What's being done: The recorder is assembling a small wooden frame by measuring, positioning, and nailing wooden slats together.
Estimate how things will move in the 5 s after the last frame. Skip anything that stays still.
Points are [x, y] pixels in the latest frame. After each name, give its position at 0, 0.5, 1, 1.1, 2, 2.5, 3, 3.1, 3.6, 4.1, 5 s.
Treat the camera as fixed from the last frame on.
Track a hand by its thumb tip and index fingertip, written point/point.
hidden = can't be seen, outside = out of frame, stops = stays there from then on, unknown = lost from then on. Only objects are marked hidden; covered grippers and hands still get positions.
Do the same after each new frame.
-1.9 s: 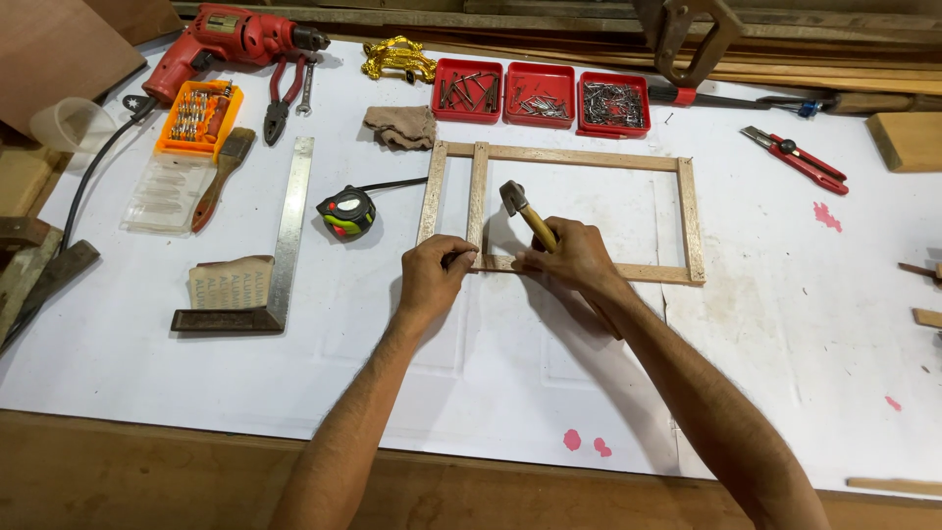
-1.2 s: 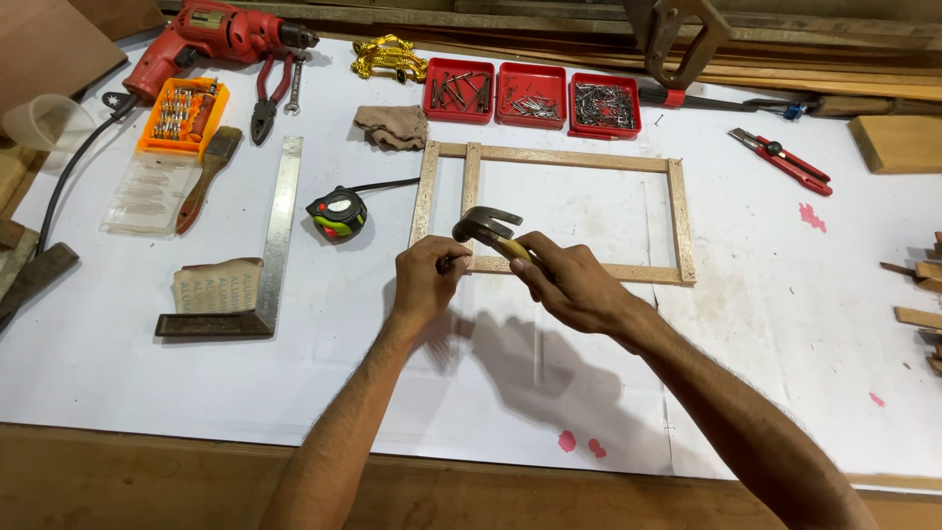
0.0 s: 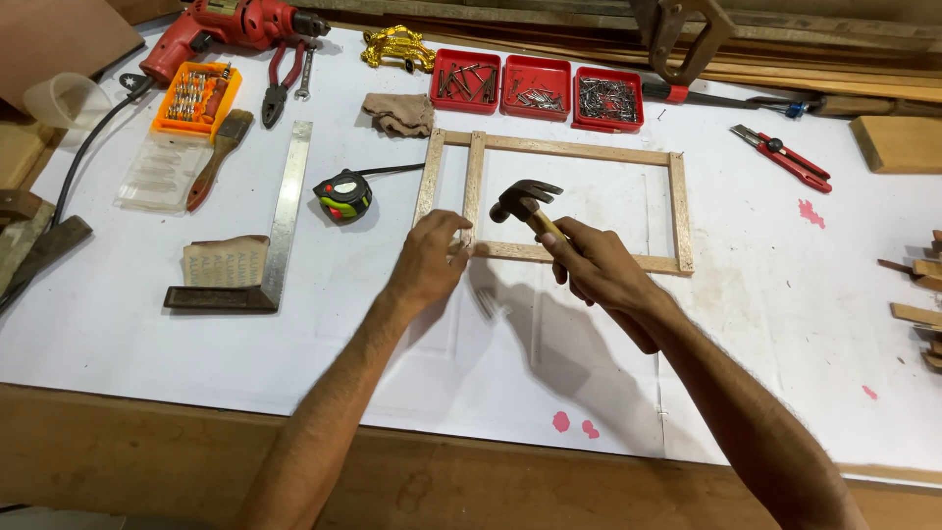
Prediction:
claw hammer with wooden handle: [561, 247] [543, 256] [531, 261] [531, 258] [554, 228] [545, 243] [590, 252] [627, 247] [791, 303] [817, 343] [814, 348]
left hand: [469, 252]/[467, 225] [479, 268]/[469, 229] [480, 264]/[472, 228] [479, 264]/[471, 229] [478, 267]/[471, 228] [479, 270]/[472, 229] [489, 266]/[480, 223] [511, 259]/[498, 216] [747, 305]/[761, 226] [764, 338]/[779, 273] [542, 226]/[545, 192]
right hand: [545, 235]/[544, 249] [528, 246]/[531, 266] [518, 260]/[525, 268] [521, 257]/[529, 268] [543, 223]/[531, 229] [532, 237]/[530, 252] [576, 242]/[581, 264] [610, 238]/[610, 249] [774, 300]/[785, 293] [793, 334]/[809, 328] [585, 234]/[596, 207]

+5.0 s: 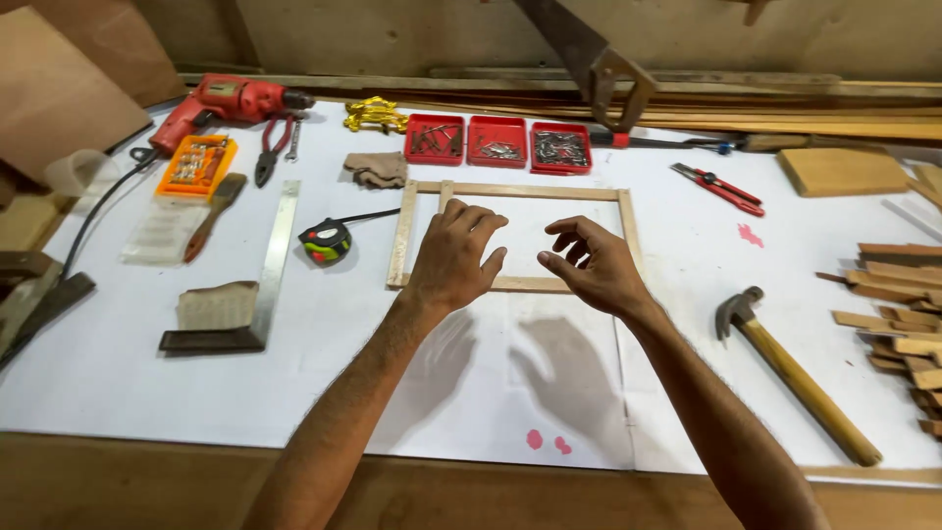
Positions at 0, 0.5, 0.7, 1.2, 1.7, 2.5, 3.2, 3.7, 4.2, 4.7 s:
black and green tape measure: [325, 241] [325, 241] [329, 238] [345, 223] [451, 227] [501, 255] [501, 256] [500, 256] [526, 241] [525, 245]
left hand: [502, 253]/[502, 224] [352, 261]/[325, 224] [349, 259]/[311, 227] [371, 243]/[320, 201] [461, 270]/[427, 216] [417, 252]/[409, 248] [412, 248]/[410, 246] [410, 246]/[409, 241] [407, 241]/[397, 220] [411, 242]/[401, 224]
right hand: [540, 258]/[550, 236] [411, 262]/[419, 244] [395, 266]/[402, 247] [388, 237]/[399, 196] [443, 255]/[452, 223] [495, 271]/[496, 254] [497, 267]/[483, 257] [495, 265]/[488, 255] [509, 250]/[514, 222] [468, 301]/[463, 285]

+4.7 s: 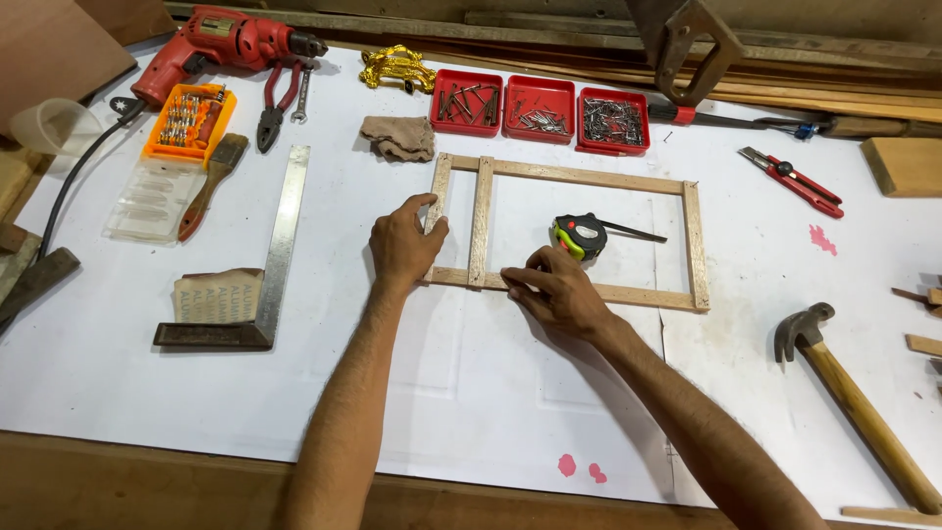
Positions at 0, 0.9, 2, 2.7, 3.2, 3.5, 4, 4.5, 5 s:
black and green tape measure: [580, 236] [580, 236] [577, 230] [535, 222] [545, 228] [544, 227] [544, 223] [515, 232] [342, 267]
left hand: [444, 221]/[432, 199] [446, 219]/[432, 195] [470, 226]/[460, 202] [450, 220]/[441, 213] [453, 213]/[445, 205] [455, 214]/[445, 206] [451, 206]/[445, 199] [324, 209]/[323, 205] [334, 249]/[333, 240]
right hand: [511, 296]/[505, 277] [510, 293]/[505, 272] [556, 255]/[579, 209] [515, 238]/[516, 210] [531, 237]/[528, 212] [533, 238]/[529, 214] [529, 234]/[525, 212] [491, 239]/[499, 192] [327, 274]/[361, 251]

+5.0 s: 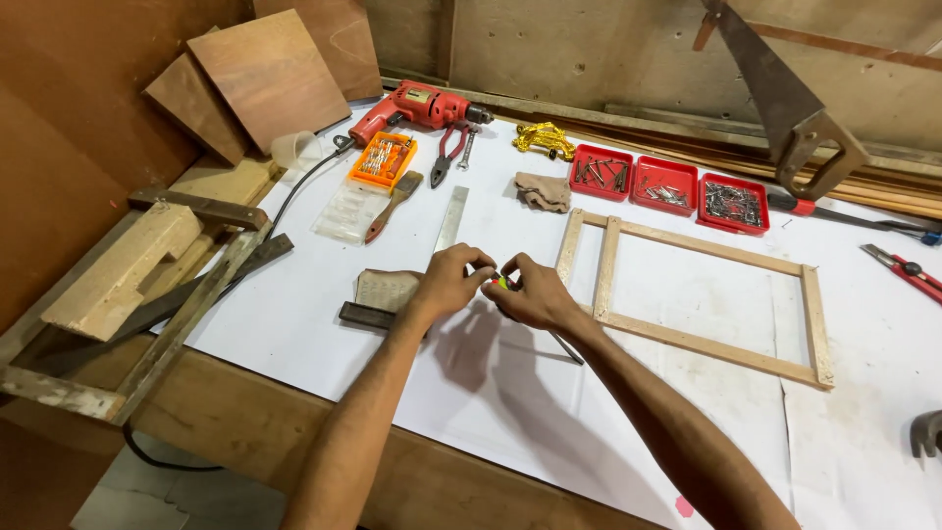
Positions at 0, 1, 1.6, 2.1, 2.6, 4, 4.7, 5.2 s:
black and green tape measure: [505, 283] [500, 307] stops
wooden slat frame: [692, 294] [692, 294] [681, 298] [698, 316] [715, 324] stops
small metal nail: hidden hidden hidden hidden hidden hidden [747, 190] [775, 202]
left hand: [491, 270]/[491, 263] [640, 265]/[645, 248] [652, 356]/[649, 333] [672, 365]/[669, 346] [678, 361]/[674, 344] [714, 194]/[716, 184] [710, 187]/[714, 179] [766, 215]/[766, 190]
right hand: [489, 287]/[510, 277] [701, 329]/[727, 307] [744, 375]/[737, 353] [765, 392]/[760, 373] [780, 403]/[775, 382] [733, 207]/[729, 199] [747, 189]/[745, 191] [788, 199]/[779, 200]

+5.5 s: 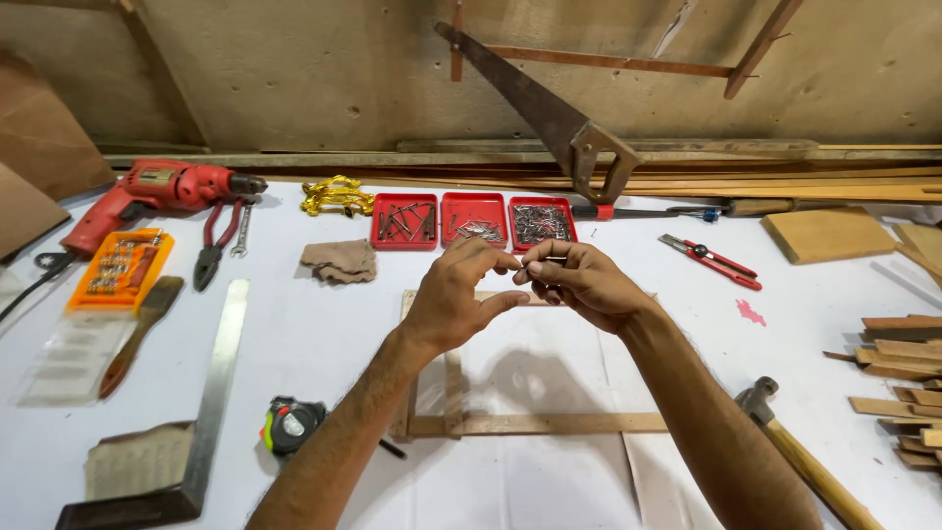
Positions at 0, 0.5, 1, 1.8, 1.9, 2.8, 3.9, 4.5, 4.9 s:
piece of sandpaper: [138, 461] [138, 461] [138, 461] [138, 461] [154, 477] [409, 364] [448, 354] [446, 363] [446, 379]
small metal nail: [521, 266] [360, 349] [320, 380] hidden hidden hidden [330, 381] stops
left hand: [527, 300]/[513, 268] [353, 356]/[342, 354] [309, 383]/[308, 373] [146, 474]/[125, 449] [145, 470]/[123, 466] [405, 380]/[392, 361] [429, 377]/[443, 352] [434, 389]/[447, 366] [428, 404]/[446, 375]
right hand: [536, 263]/[528, 265] [370, 350]/[374, 346] [333, 379]/[330, 371] [192, 450]/[189, 420] [190, 450]/[183, 416] [422, 372]/[413, 363] [477, 371]/[460, 358] [478, 382]/[454, 360] [467, 414]/[452, 372]

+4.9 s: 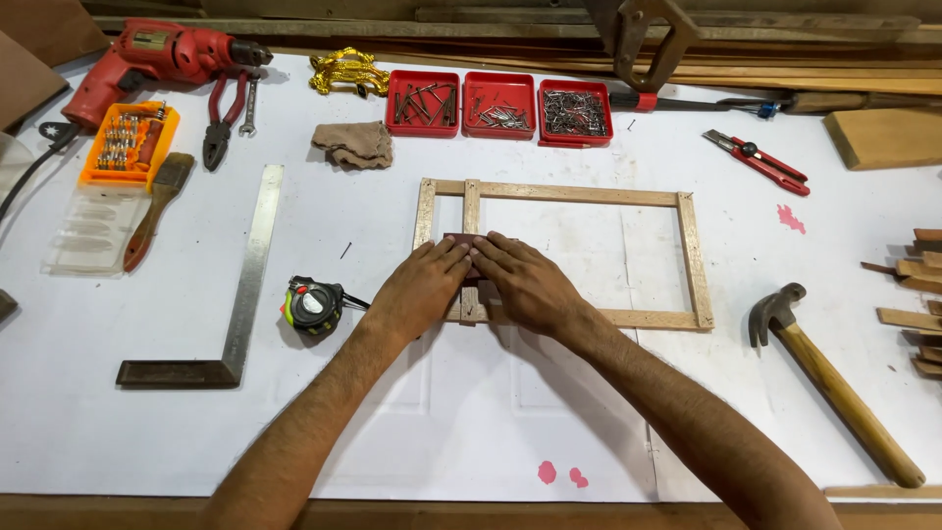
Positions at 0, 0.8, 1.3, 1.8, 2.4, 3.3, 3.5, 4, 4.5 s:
wooden slat frame: [559, 253] [560, 253] [560, 250] [553, 234] [559, 241] [566, 263] [566, 263] [565, 261] [565, 270]
piece of sandpaper: [467, 256] [466, 229] [466, 257] [467, 209] [472, 271] [479, 216] [476, 236] [477, 275] [480, 220]
left hand: [447, 281]/[466, 253] [455, 247]/[468, 233] [455, 282]/[468, 261] [460, 235]/[470, 220] [472, 291]/[477, 271] [470, 244]/[478, 228] [472, 265]/[477, 248] [469, 305]/[474, 285] [469, 243]/[476, 231]
right hand: [487, 291]/[474, 249] [506, 248]/[474, 223] [486, 295]/[477, 254] [501, 228]/[476, 214] [485, 295]/[474, 265] [514, 242]/[486, 214] [514, 260]/[486, 236] [496, 312]/[485, 273] [514, 242]/[486, 224]

